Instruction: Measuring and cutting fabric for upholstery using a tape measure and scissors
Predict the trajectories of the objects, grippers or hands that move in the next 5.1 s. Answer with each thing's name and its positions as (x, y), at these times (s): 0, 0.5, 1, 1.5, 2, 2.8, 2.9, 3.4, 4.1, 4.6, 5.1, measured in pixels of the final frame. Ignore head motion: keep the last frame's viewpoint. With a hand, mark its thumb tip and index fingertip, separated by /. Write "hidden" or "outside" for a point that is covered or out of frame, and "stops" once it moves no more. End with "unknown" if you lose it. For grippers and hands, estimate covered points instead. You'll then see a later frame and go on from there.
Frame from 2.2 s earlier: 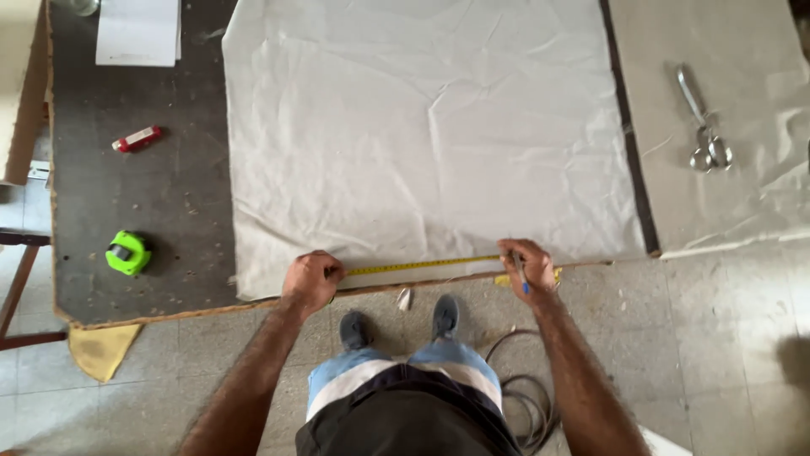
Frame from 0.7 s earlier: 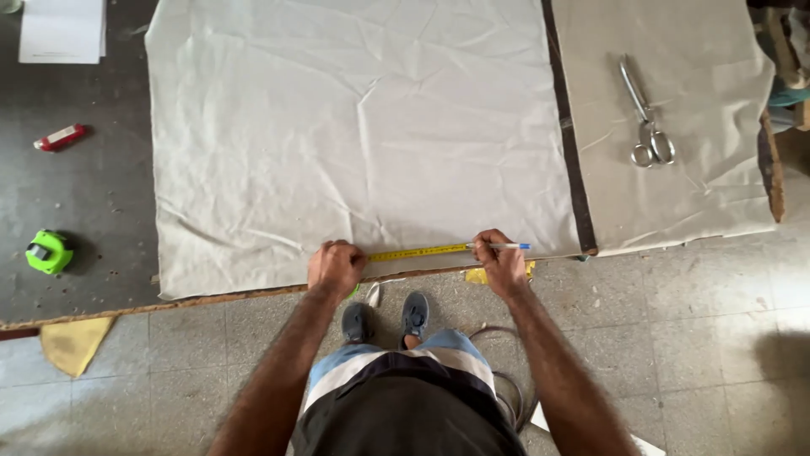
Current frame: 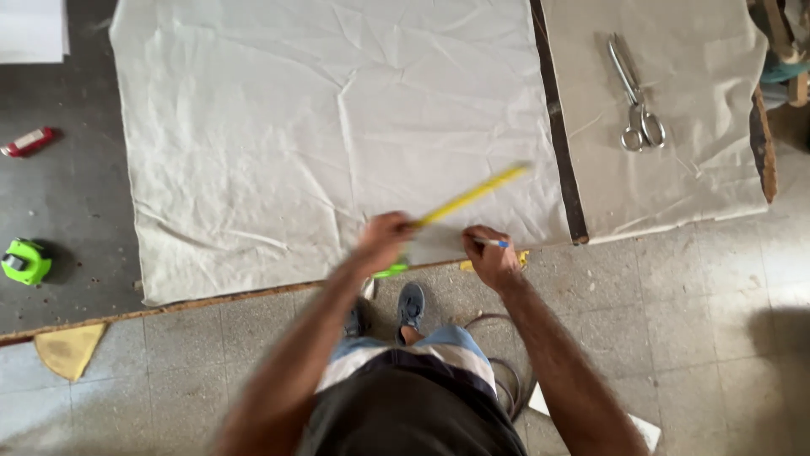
green tape measure with extended yellow blade: (449, 206) (502, 206) (456, 209) (454, 211) (455, 211) (388, 270) (377, 272) (324, 270) (333, 268) (308, 295) (99, 401)
white pen with blue cap: (490, 241) (489, 267) (499, 219) (489, 191) (483, 165) (427, 239) (426, 245) (432, 245) (420, 246) (188, 337) outside
left hand: (416, 232)/(416, 233) (461, 216)/(460, 218) (447, 237)/(453, 244) (448, 247)/(449, 251) (447, 246)/(450, 250) (361, 284)/(358, 281) (348, 288)/(344, 283) (230, 280)/(230, 273) (256, 283)/(258, 280) (252, 311)/(255, 309) outside
right hand: (465, 235)/(463, 233) (465, 258)/(461, 257) (470, 235)/(467, 229) (462, 215)/(461, 211) (456, 188)/(461, 190) (409, 252)/(408, 267) (408, 255)/(405, 268) (415, 249)/(413, 262) (407, 253)/(402, 269) unknown

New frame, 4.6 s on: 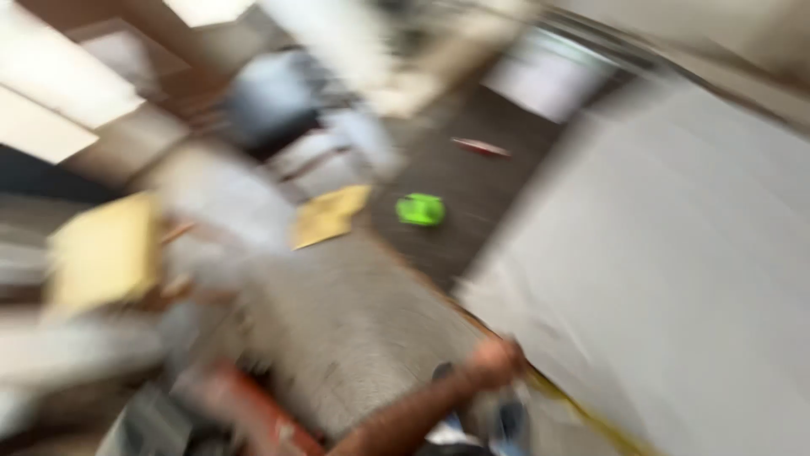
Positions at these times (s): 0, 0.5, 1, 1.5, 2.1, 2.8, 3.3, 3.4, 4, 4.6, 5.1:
green tape measure with extended yellow blade: (576, 409) (375, 296) (217, 260) (173, 220) (175, 219) (175, 219) (221, 239) (220, 238) (179, 217) (168, 202) (173, 194)
white pen with blue cap: (476, 337) (327, 238) (233, 176) (177, 158) (177, 165) (173, 166) (220, 185) (227, 188) (291, 215) (288, 264) (289, 278)
left hand: (522, 367)/(520, 365) (320, 328)/(318, 329) (204, 311)/(206, 311) (165, 261)/(169, 263) (166, 264)/(166, 263) (170, 262)/(173, 262) (213, 276)/(215, 277) (212, 275)/(213, 275) (150, 237)/(153, 241) (126, 201)/(128, 207) (135, 183)/(130, 188)

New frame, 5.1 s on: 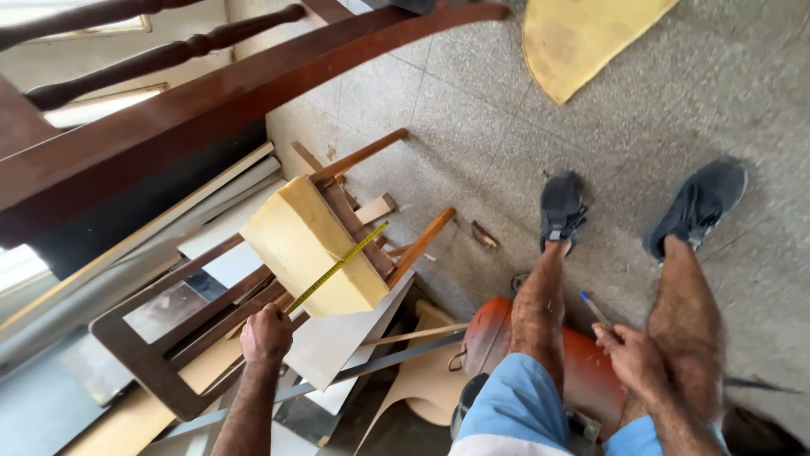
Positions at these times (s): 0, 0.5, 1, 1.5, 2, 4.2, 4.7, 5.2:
green tape measure with extended yellow blade: (329, 274) (325, 283) (335, 294) (348, 311) (350, 311) hidden hidden hidden
left hand: (279, 316)/(282, 321) (273, 329)/(273, 333) (286, 336)/(286, 342) (301, 358)/(299, 364) (304, 358)/(301, 364) outside unknown
right hand: (598, 328)/(598, 343) (596, 326)/(591, 328) stops

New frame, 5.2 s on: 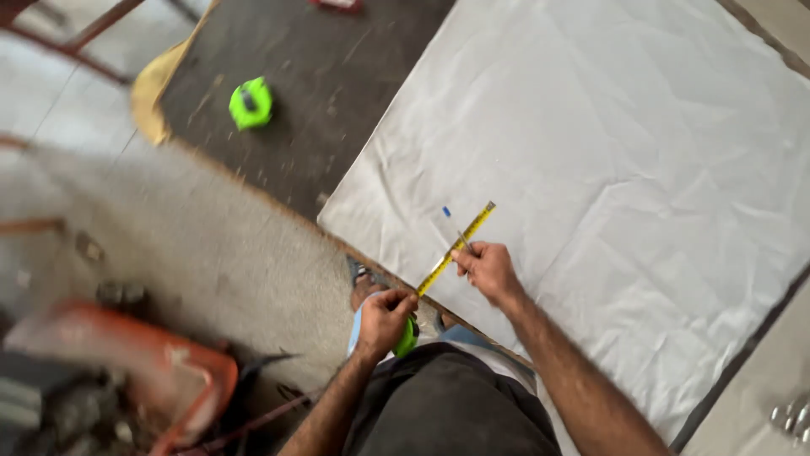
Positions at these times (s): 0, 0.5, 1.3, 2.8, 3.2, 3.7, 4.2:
green tape measure with extended yellow blade: (437, 271) (440, 267) (441, 257) (411, 241) (411, 241) (398, 239) (444, 270)
white pen with blue cap: (457, 229) (450, 233) (521, 203) (478, 266) (509, 223) (492, 261) (588, 386)
left hand: (415, 297)/(416, 299) (425, 290)/(422, 293) (422, 288)/(421, 290) (416, 272)/(422, 277) (415, 271)/(420, 276) (408, 271)/(415, 277) (433, 305)/(438, 312)
right hand: (451, 252)/(459, 269) (451, 253)/(458, 266) (491, 200)/(491, 201) (456, 262)/(454, 263) (483, 218)/(482, 216) (462, 247)/(463, 250) (555, 364)/(550, 363)

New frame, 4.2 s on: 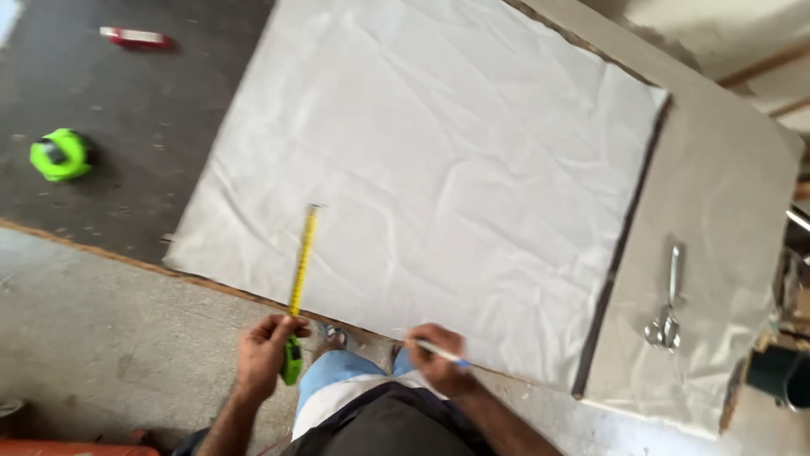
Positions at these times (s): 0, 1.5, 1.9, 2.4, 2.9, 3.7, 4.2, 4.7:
green tape measure with extended yellow blade: (300, 281) (496, 334) (489, 337) (487, 332) (493, 330) (481, 322) (481, 320) (340, 279)
white pen with blue cap: (440, 352) (541, 288) (526, 293) (524, 289) (540, 286) (559, 275) (556, 277) (549, 264)
left hand: (295, 318)/(302, 324) (479, 359)/(473, 361) (476, 366)/(469, 361) (476, 364)/(473, 364) (471, 359)/(469, 358) (469, 361)/(468, 358) (469, 360)/(468, 357) (328, 329)/(335, 323)
right hand: (407, 341)/(405, 341) (520, 299)/(518, 282) (514, 287)/(509, 288) (513, 283)/(505, 278) (528, 281)/(516, 272) (542, 269)/(537, 274) (541, 273)/(535, 276) (532, 257)/(523, 257)

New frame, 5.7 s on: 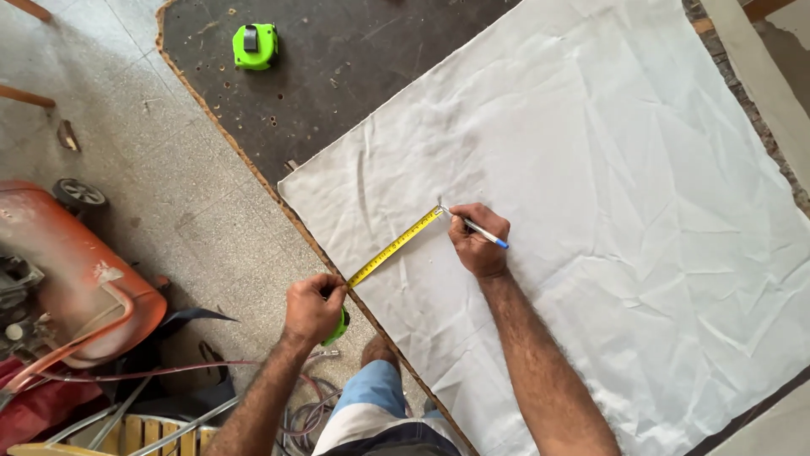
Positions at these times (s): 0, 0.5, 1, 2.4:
green tape measure with extended yellow blade: (383, 255) (367, 245) (366, 242) (554, 395)
white pen with blue cap: (477, 229) (483, 234) (478, 232) (617, 455)
left hand: (344, 289)/(347, 286) (339, 290)/(342, 288) (349, 285)/(351, 284) (532, 424)/(532, 428)
right hand: (457, 216)/(451, 215) (459, 221)/(453, 220) (458, 220)/(452, 219) (596, 428)/(592, 422)

